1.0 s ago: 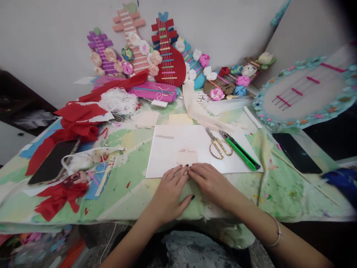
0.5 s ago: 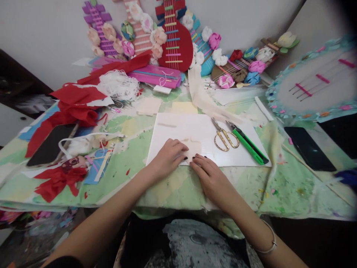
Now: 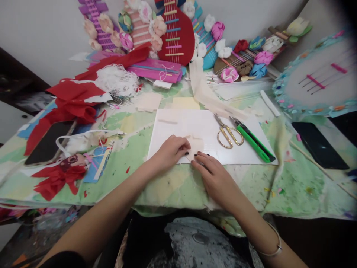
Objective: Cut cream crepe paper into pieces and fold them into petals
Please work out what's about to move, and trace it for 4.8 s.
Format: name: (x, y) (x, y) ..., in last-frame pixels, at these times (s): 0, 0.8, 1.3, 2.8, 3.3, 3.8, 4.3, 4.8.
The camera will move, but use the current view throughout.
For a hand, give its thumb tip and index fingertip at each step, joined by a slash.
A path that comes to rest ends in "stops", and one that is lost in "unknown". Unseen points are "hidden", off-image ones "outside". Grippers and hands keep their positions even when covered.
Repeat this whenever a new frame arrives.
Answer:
left hand: (186, 150)/(188, 152) (186, 149)/(187, 153) (186, 150)/(187, 153) (188, 154)/(188, 151) (181, 148)/(186, 147) (184, 161)/(194, 156) (187, 174)/(194, 159) (187, 174)/(193, 157)
right hand: (206, 171)/(192, 164) (207, 172)/(192, 164) (206, 172)/(192, 164) (206, 171)/(191, 161) (205, 171)/(191, 162) (204, 171)/(191, 161) (209, 167)/(197, 157) (202, 154)/(199, 151)

